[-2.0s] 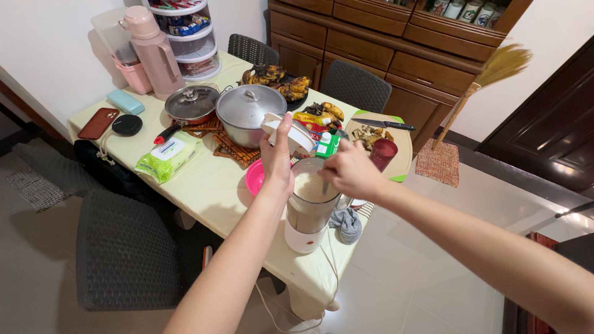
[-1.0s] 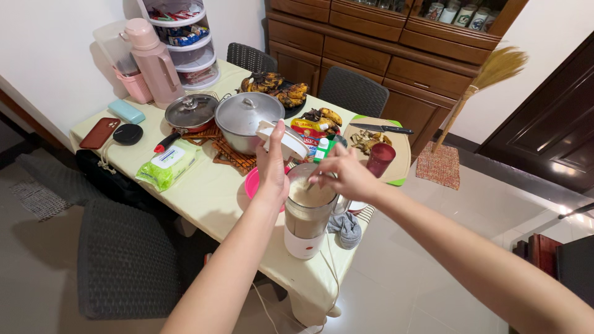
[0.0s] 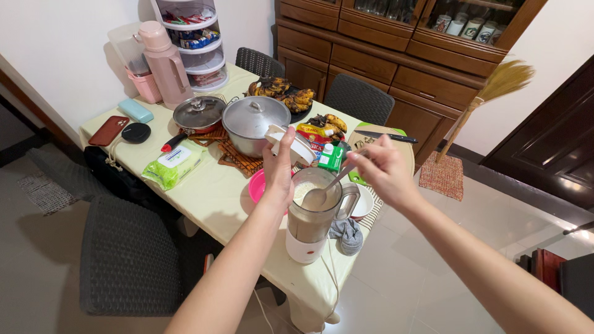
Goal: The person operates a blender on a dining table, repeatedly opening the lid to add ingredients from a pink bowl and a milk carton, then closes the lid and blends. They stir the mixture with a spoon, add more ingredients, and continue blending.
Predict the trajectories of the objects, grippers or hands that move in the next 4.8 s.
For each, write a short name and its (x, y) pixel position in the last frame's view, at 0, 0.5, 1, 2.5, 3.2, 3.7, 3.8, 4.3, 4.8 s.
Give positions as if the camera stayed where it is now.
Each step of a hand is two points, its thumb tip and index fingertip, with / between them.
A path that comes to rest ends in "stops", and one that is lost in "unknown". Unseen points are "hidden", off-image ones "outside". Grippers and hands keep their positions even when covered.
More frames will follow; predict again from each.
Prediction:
metal spoon: (329, 187) (338, 182) (347, 175) (332, 182) (332, 184) (346, 179) (345, 183) (345, 177) (338, 174)
right hand: (352, 159)/(351, 165) (373, 164)/(364, 169) (389, 159)/(379, 164) (350, 172)/(347, 172) (354, 162)/(351, 168) (392, 163)/(380, 168) (391, 164)/(379, 169) (384, 157)/(375, 164) (373, 154)/(364, 160)

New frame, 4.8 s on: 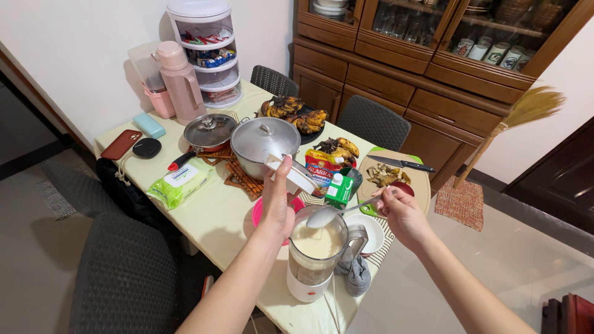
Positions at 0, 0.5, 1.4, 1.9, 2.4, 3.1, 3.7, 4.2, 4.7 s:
white blender lid: (293, 174) (293, 173) (303, 167) (328, 154) (382, 136) (398, 157) (393, 136) (343, 153) (296, 215)
metal spoon: (345, 211) (340, 215) (343, 218) (362, 217) (492, 198) (411, 235) (370, 254) (380, 241) (380, 241)
left hand: (286, 163)/(282, 160) (286, 162)/(280, 160) (296, 156)/(293, 155) (330, 143)/(318, 144) (394, 130)/(370, 134) (411, 168)/(385, 148) (409, 147)/(370, 119) (368, 178)/(318, 119) (335, 249)/(251, 173)
right hand: (385, 192)/(375, 198) (379, 191)/(371, 196) (386, 196)/(378, 202) (406, 199)/(399, 206) (488, 182)/(475, 188) (498, 206)/(486, 214) (396, 246)/(391, 250) (400, 181)/(391, 170) (306, 232)/(297, 186)

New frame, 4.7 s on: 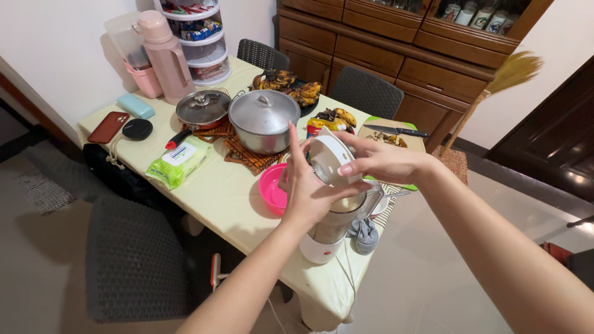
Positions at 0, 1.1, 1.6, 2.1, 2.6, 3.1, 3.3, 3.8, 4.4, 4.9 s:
white blender lid: (331, 159) (335, 192) (333, 192) (332, 192) (339, 188) stops
gray cloth: (364, 235) (364, 235) (364, 235) (364, 235) (364, 235) (364, 235) (364, 235) (352, 232) (400, 248) (397, 273)
left hand: (367, 186)/(284, 125) (343, 228)/(312, 180) (340, 230)/(313, 179) (340, 231)/(313, 181) (320, 227)/(308, 183) (310, 205)/(306, 196) (310, 207)/(301, 197) (311, 251)/(308, 258) (396, 236)/(403, 244) (396, 258)/(382, 257)
right hand: (342, 171)/(323, 139) (358, 229)/(316, 171) (322, 217)/(320, 171) (358, 228)/(320, 169) (353, 231)/(337, 160) (360, 203)/(367, 193) (365, 201)/(371, 186) (360, 250)/(361, 241) (413, 257)/(406, 236) (394, 259)/(392, 256)

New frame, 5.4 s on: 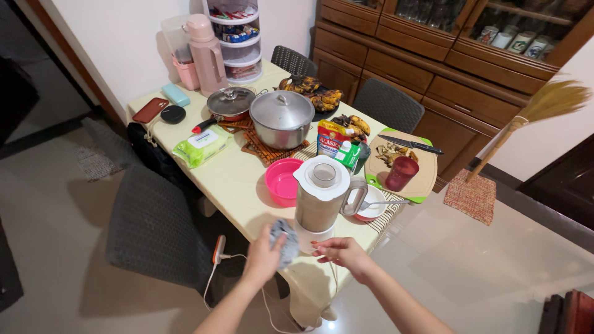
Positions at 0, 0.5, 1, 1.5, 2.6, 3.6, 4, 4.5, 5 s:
white blender lid: (323, 176) (323, 176) (311, 176) (349, 153) (346, 239) hidden hidden hidden (348, 233)
gray cloth: (284, 242) (271, 228) stops
Alaska condensed milk pouch: (331, 138) (331, 138) (331, 138) (331, 138) (331, 138) (334, 142) (336, 123) (309, 73) (258, 111)
small white pouch cap: hidden hidden hidden hidden hidden hidden hidden (333, 11) (297, 60)
left hand: (285, 234)/(275, 227) (280, 191)/(264, 173) (320, 217)/(306, 167) (325, 217)/(312, 165) (301, 221)/(297, 171) (336, 134)/(338, 127) (337, 106)/(334, 107) (316, 49)/(308, 37) (274, 79)/(272, 73)
right hand: (325, 249)/(320, 248) (370, 177)/(369, 173) (317, 212)/(304, 154) (358, 165)/(348, 129) (360, 235)/(362, 234) (344, 127)/(347, 134) (343, 95)/(350, 107) (326, 6)/(330, 31) (306, 53)/(298, 58)

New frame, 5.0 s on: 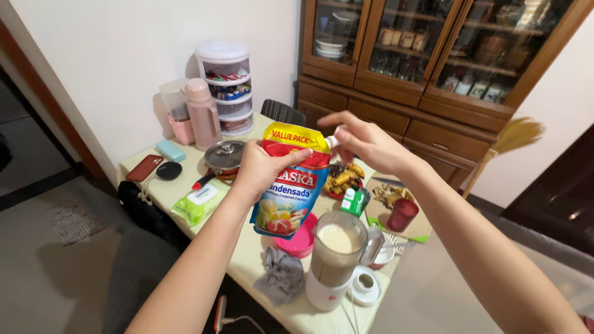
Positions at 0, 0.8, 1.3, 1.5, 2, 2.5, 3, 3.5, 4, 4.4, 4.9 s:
Alaska condensed milk pouch: (290, 182) (294, 265) (305, 266) (306, 258) (301, 265) (292, 259) (300, 248) (308, 243) (310, 244) (305, 244) (311, 245)
small white pouch cap: (332, 142) (342, 320) stops
left hand: (306, 155)/(301, 148) (298, 229)/(293, 220) (307, 224)/(301, 222) (309, 214)/(301, 211) (302, 236)/(297, 222) (309, 231)/(297, 210) (318, 231)/(289, 215) (323, 228)/(300, 212) (322, 225)/(302, 211) (322, 229)/(306, 218) (321, 231)/(296, 217)
right hand: (332, 131)/(321, 132) (342, 327)/(339, 316) (338, 279)/(338, 256) (312, 238)/(306, 226) (312, 237)/(307, 233) (311, 230)/(306, 229) (317, 233)/(309, 229) (320, 231)/(314, 225) (321, 230)/(315, 224) (317, 233)/(313, 228) (404, 256)/(384, 262)

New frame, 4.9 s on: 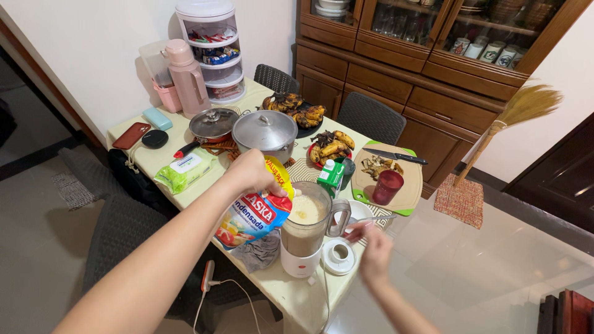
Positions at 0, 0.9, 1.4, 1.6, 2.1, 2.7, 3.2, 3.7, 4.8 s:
metal spoon: (369, 219) (373, 188) (328, 189) (329, 191) (336, 189) (366, 227) (370, 222) stops
Alaska condensed milk pouch: (255, 207) (257, 209) (257, 207) (255, 207) (258, 207) (251, 211) (251, 213) (243, 221) (248, 165)
small white pouch cap: (311, 280) (311, 280) (311, 280) (311, 280) (311, 280) (311, 280) (311, 280) hidden (299, 129)
left hand: (281, 196)/(259, 180) (282, 197)/(279, 181) (282, 193)/(266, 176) (282, 195)/(260, 176) (284, 194)/(260, 177) (270, 194)/(265, 180) (257, 197)/(257, 191) (248, 200)/(251, 193) (266, 139)/(267, 127)
right hand: (369, 223)/(349, 228) (398, 205)/(398, 212) (356, 196)/(362, 203) (357, 198)/(364, 205) (364, 197)/(368, 202) (382, 231)/(386, 232) (324, 296)/(311, 288) (310, 318)/(292, 312) (298, 132)/(298, 131)

